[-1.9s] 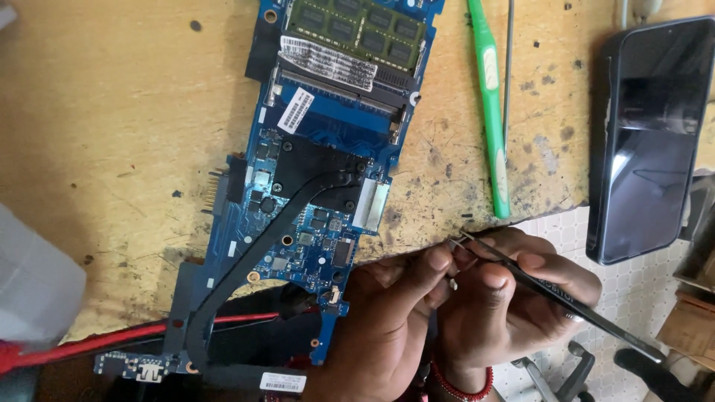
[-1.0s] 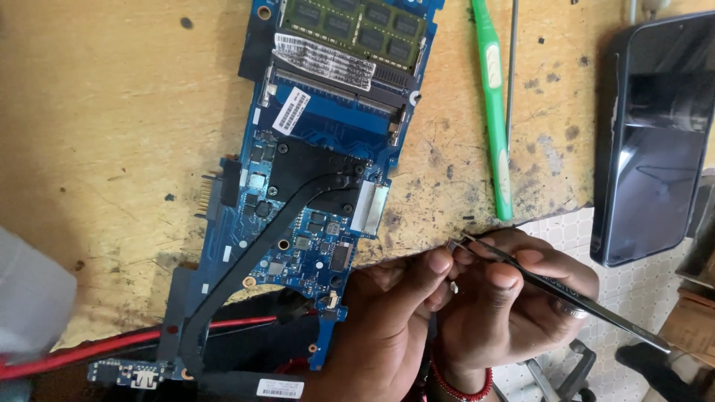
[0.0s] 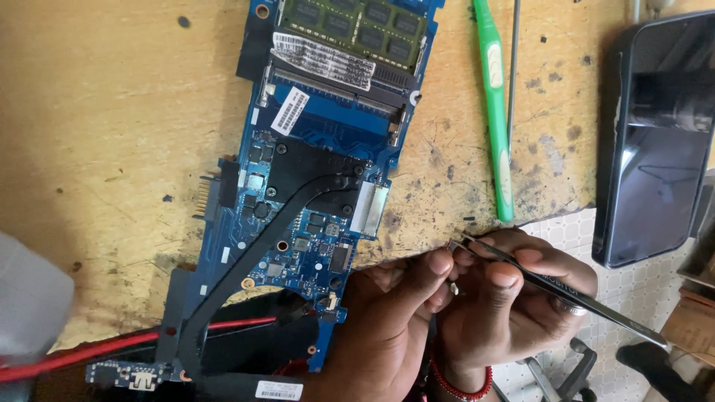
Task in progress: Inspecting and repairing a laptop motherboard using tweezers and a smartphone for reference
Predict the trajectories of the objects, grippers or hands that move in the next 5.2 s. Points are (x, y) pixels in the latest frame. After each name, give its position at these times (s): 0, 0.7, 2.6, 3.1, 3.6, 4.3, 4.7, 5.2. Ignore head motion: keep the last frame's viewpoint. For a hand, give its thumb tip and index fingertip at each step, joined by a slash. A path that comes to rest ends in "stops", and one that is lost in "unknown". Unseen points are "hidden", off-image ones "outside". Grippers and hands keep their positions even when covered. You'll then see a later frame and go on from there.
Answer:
black metal tweezers: (565, 293) (563, 292) hidden hidden hidden (582, 324) stops
small connector with thin wires: (454, 275) (454, 275) (450, 286) (447, 289) (451, 286) (448, 282) stops
left hand: (445, 257)/(429, 291) (444, 257)/(433, 288) (441, 261)/(444, 281) (441, 262)/(444, 284) (436, 261)/(433, 290) (436, 259)/(417, 298) (436, 260)/(411, 300) (436, 259)/(421, 281)

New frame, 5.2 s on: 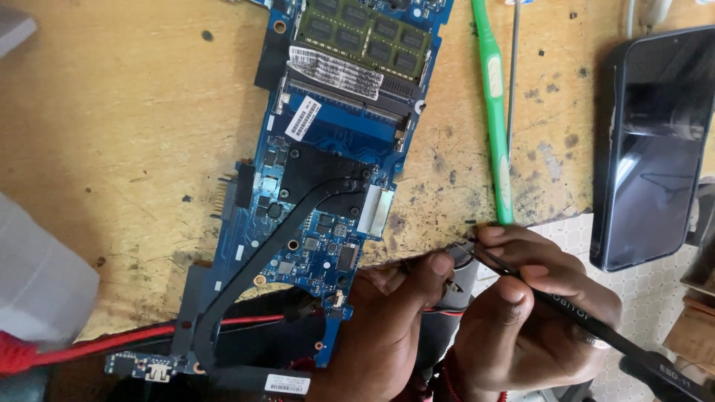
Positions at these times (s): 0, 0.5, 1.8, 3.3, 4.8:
black metal tweezers: (579, 316) (565, 309) (569, 308) (560, 311) (561, 311)
left hand: (441, 256)/(427, 278) (445, 262)/(446, 276) (446, 260)/(444, 255) (448, 262)/(447, 271) (445, 264)/(444, 283)

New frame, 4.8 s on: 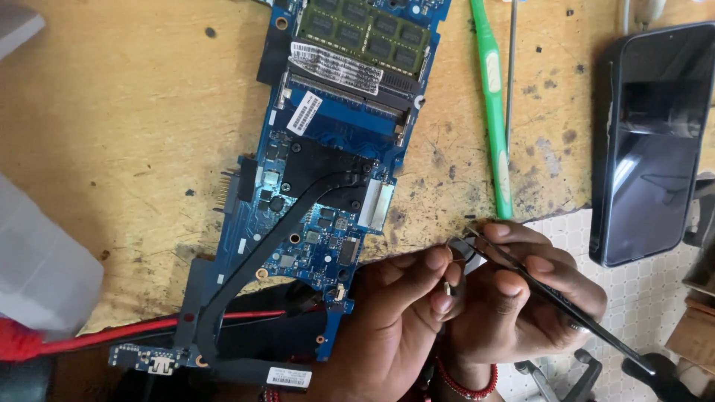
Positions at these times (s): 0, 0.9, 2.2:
black metal tweezers: (560, 301) (563, 299) (562, 285)
small connector with thin wires: (448, 275) (434, 275) (433, 272)
right hand: (516, 282)/(539, 274) (514, 277)/(569, 275) (508, 267)/(543, 270)

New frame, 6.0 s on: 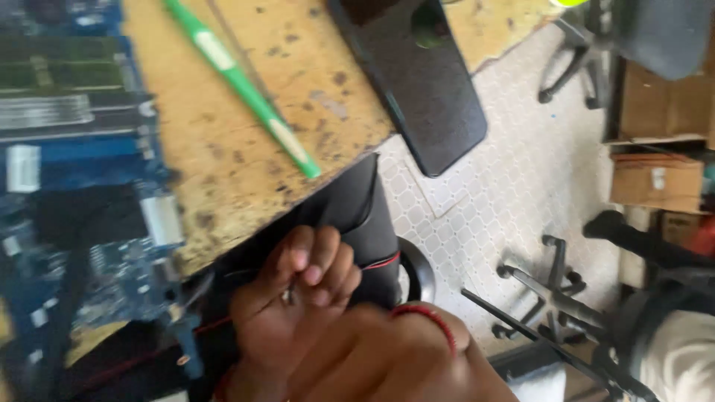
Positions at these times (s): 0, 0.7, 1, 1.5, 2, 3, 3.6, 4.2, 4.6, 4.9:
black metal tweezers: (531, 333) (384, 239) (383, 222) (389, 204) (385, 207) (386, 210) (387, 205) (392, 207) (394, 216) (386, 225)
small connector with thin wires: (289, 290) (280, 254) (284, 250) (289, 246) (291, 245) (297, 248) (311, 254) (293, 244) (308, 269) (308, 268)
left hand: (312, 253)/(312, 268) (287, 237)/(292, 245) (292, 235)/(297, 241) (298, 230)/(297, 236) (295, 230)/(300, 234) (298, 240)/(306, 241) (304, 254)/(325, 259) (318, 233)/(302, 278) (328, 244)/(325, 244) (335, 244)/(323, 246)
right hand: outside (345, 244)/(365, 211) (341, 232)/(368, 215) (348, 209)/(389, 196) (345, 210)/(388, 198) (347, 211)/(387, 201) (347, 200)/(390, 193) (359, 212)/(390, 193) (365, 220)/(381, 203) (350, 230)/(386, 208)

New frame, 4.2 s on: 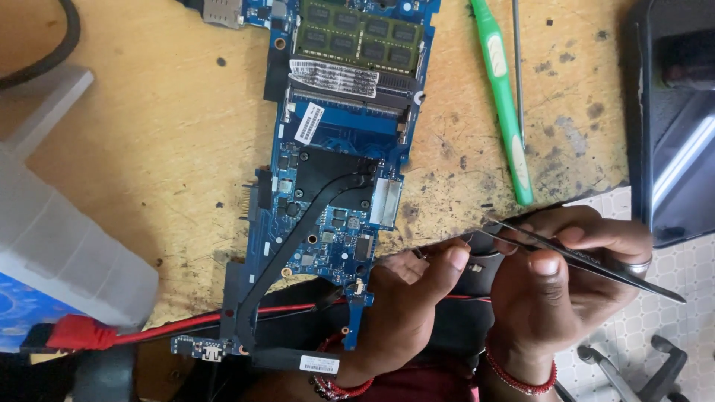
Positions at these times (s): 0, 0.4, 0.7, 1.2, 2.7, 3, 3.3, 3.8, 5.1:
black metal tweezers: (582, 260) (580, 270) (568, 279) (582, 270) (586, 268) (584, 267) stops
small connector with thin wires: (425, 255) (425, 282) (424, 282) (433, 279) (435, 281) (434, 281) (433, 282) (433, 281) (461, 248)
left hand: (460, 253)/(421, 292) (454, 264)/(449, 262) (461, 267)/(447, 264) (465, 266)/(444, 253) (466, 266)/(441, 255) (464, 266)/(442, 255) (464, 263)/(443, 251) (464, 265)/(442, 256) (453, 267)/(451, 250)
right hand: (543, 254)/(573, 241) (544, 265)/(558, 249) (521, 269)/(568, 257) (538, 263)/(579, 254) (531, 256)/(571, 253) (529, 256)/(570, 254) (524, 253)/(567, 255) (537, 257)/(570, 253) (524, 256)/(559, 255)

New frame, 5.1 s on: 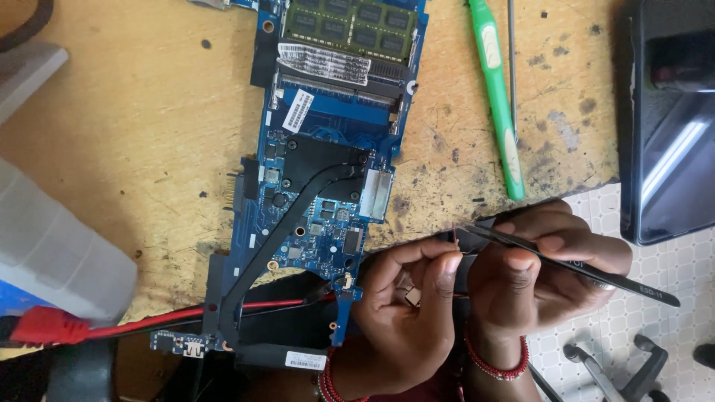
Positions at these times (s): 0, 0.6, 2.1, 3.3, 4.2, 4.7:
black metal tweezers: (573, 265) (577, 261) (593, 283) (570, 352) (536, 353) (590, 363)
small connector with thin wires: (456, 246) (462, 243) (459, 240) (484, 329) (464, 332) (474, 318)
left hand: (448, 265)/(445, 248) (456, 259)/(451, 248) (458, 258)/(453, 242) (457, 312)/(470, 324) (455, 314)/(457, 325) (456, 315)/(461, 320)
right hand: (520, 253)/(554, 252) (530, 251)/(561, 247) (537, 258)/(564, 256) (494, 287)/(497, 283) (487, 321)/(487, 296) (539, 316)/(528, 304)

